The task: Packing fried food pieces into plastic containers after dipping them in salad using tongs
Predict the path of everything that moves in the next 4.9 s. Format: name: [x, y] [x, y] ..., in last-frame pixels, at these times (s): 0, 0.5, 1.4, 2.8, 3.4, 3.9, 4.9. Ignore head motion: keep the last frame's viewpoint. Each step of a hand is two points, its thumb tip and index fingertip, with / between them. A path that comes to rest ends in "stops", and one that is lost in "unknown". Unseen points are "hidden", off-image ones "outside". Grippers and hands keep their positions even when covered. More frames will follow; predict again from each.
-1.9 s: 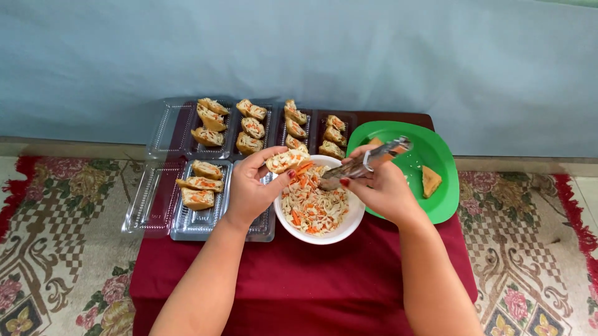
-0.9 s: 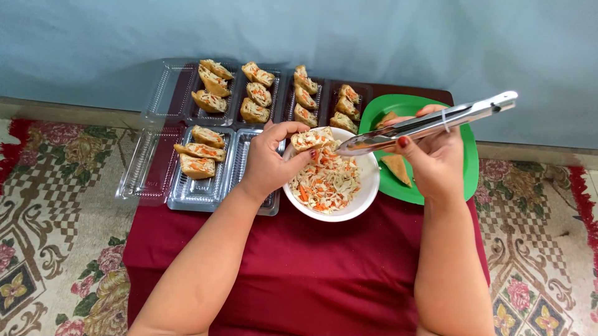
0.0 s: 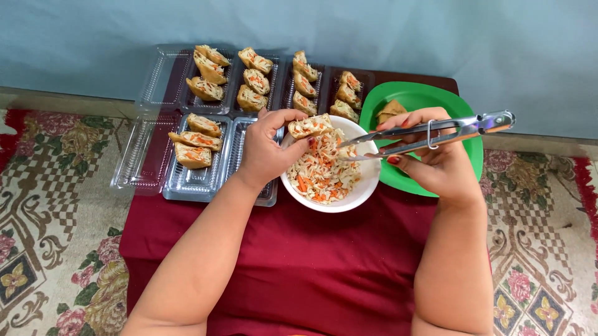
metal tongs: [425, 136] [396, 144] [446, 124] [353, 136] [334, 130] stops
stuffed fried tofu piece: [310, 127] [311, 128] [318, 140] [312, 132] [325, 145] [326, 149] [326, 162]
left hand: [315, 141]/[304, 119] [315, 144]/[306, 121] [314, 157]/[315, 135] [311, 146]/[316, 124] [320, 160]/[325, 128] [329, 172]/[326, 135] [320, 163]/[323, 150]
right hand: [393, 157]/[409, 125] [368, 167]/[375, 142] [408, 144]/[448, 112] [357, 138]/[388, 105] [329, 167]/[340, 128] [344, 149]/[345, 141] [337, 163]/[339, 154]

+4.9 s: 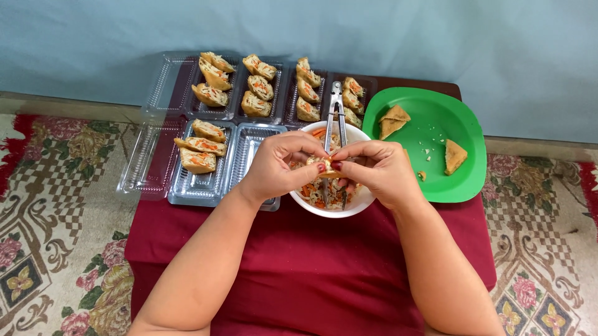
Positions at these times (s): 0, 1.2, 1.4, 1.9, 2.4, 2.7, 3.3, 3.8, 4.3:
stuffed fried tofu piece: [327, 167] [322, 146] [324, 150] [325, 154] [282, 138] [251, 143] [240, 133] [200, 169] [208, 172]
left hand: [321, 168]/[325, 156] [321, 162]/[318, 133] [319, 163]/[318, 135] [317, 162]/[322, 146] [274, 147]/[278, 132] [248, 149]/[250, 136] [238, 136]/[242, 127] [191, 176]/[195, 167] [201, 178]/[204, 168]
right hand: [339, 168]/[341, 159] [341, 137]/[335, 132] [340, 144]/[338, 137] [343, 141]/[342, 136] [415, 128]/[411, 134] [400, 128]/[400, 137] [399, 128]/[397, 146] [403, 125]/[399, 144] [405, 123]/[400, 142]

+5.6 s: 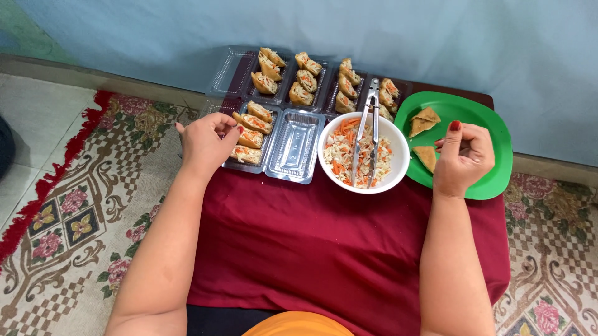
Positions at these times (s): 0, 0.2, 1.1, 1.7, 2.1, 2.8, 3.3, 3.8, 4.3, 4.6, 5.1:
left hand: [238, 129]/[234, 131] [234, 134]/[236, 133] [236, 165]/[244, 148] [240, 159]/[245, 153] [230, 159]/[238, 158] [235, 158]/[238, 161] [234, 154]/[237, 156] [235, 158]/[240, 154] [305, 137]/[318, 127] [369, 141]/[378, 138] [351, 125]/[348, 128]
right hand: [454, 123]/[454, 135] [483, 122]/[473, 133] [473, 123]/[466, 134] [465, 123]/[460, 137] [463, 124]/[459, 137] [460, 123]/[457, 136] [457, 124]/[455, 137] [454, 124]/[450, 138] [461, 126]/[457, 137] [480, 122]/[473, 131] [432, 143]/[430, 128]

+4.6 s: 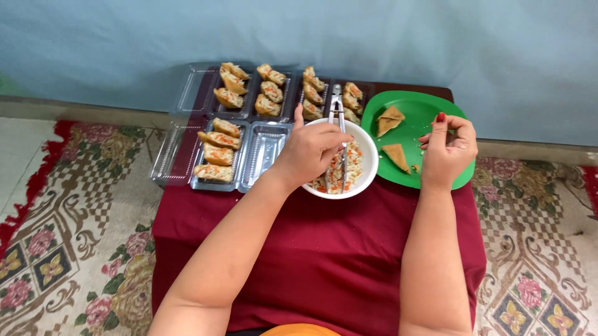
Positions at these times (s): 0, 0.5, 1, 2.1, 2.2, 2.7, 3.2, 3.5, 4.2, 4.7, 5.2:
metal tongs: [337, 133] [337, 133] [337, 133] [337, 133] [337, 133] [337, 136] [370, 102] [371, 119] [385, 129] [399, 115] [381, 129]
fried tofu triangle pocket: [392, 113] [392, 113] [394, 114] [338, 143] [335, 142] [307, 119] [297, 113] [294, 114] [299, 113] [299, 115] [301, 109]
left hand: [341, 142]/[349, 139] [320, 130]/[318, 133] [325, 131]/[322, 134] [332, 165]/[337, 135] [331, 168]/[335, 131] [306, 143]/[304, 106] [303, 135]/[296, 96] [295, 119]/[292, 100] [298, 120]/[295, 98] [299, 122]/[297, 101] [303, 130]/[300, 96]
right hand: [445, 114]/[439, 122] [404, 137]/[401, 122] [389, 133]/[387, 126] [358, 147]/[350, 144] [355, 140]/[344, 138] [319, 147]/[347, 113] [359, 117]/[389, 80] [357, 145]/[363, 111] [360, 163]/[362, 127] [369, 147]/[384, 111] [358, 155]/[364, 130]

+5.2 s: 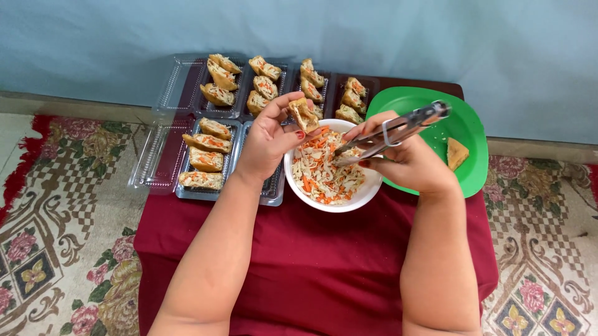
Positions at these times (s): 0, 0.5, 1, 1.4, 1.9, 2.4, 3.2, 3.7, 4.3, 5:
metal tongs: [391, 134] [442, 106] [429, 113] [424, 115] [429, 114] [372, 139] [429, 113] [419, 114] [448, 107] [430, 113]
fried tofu triangle pocket: [304, 113] [304, 123] [315, 135] [320, 138] [310, 123] [312, 123] [320, 135] [319, 135] [319, 131] [318, 129]
left hand: [304, 132]/[300, 95] [313, 142]/[307, 104] [326, 153]/[319, 125] [323, 155]/[319, 112] [320, 142]/[306, 103] [320, 140]/[309, 117] [318, 151]/[318, 123] [318, 150]/[317, 121] [317, 145]/[314, 119] [315, 144]/[315, 121]
right hand: [363, 161]/[371, 134] [394, 127]/[427, 99] [383, 127]/[417, 102] [378, 138]/[412, 102] [390, 143]/[415, 106] [355, 169]/[351, 144] [379, 129]/[413, 105] [370, 129]/[407, 103] [396, 125]/[432, 95] [376, 126]/[411, 106]

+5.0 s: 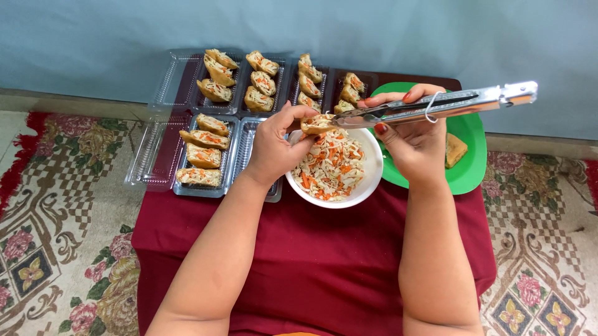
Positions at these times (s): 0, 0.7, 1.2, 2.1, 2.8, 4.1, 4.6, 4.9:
metal tongs: [432, 106] [421, 106] [402, 127] [400, 114] [411, 107] [404, 99] [424, 97] [419, 121]
left hand: [314, 139]/[314, 116] [312, 135]/[311, 109] [313, 134]/[311, 109] [316, 135]/[313, 109] [313, 134]/[322, 115] [316, 140]/[319, 115] [325, 144]/[323, 118] [322, 138]/[321, 121]
right hand: [376, 120]/[412, 100] [379, 137]/[399, 106] [369, 148]/[378, 127] [369, 144]/[376, 122] [373, 134]/[390, 107] [371, 113]/[393, 96] [386, 124]/[405, 94] [383, 149]/[394, 122]

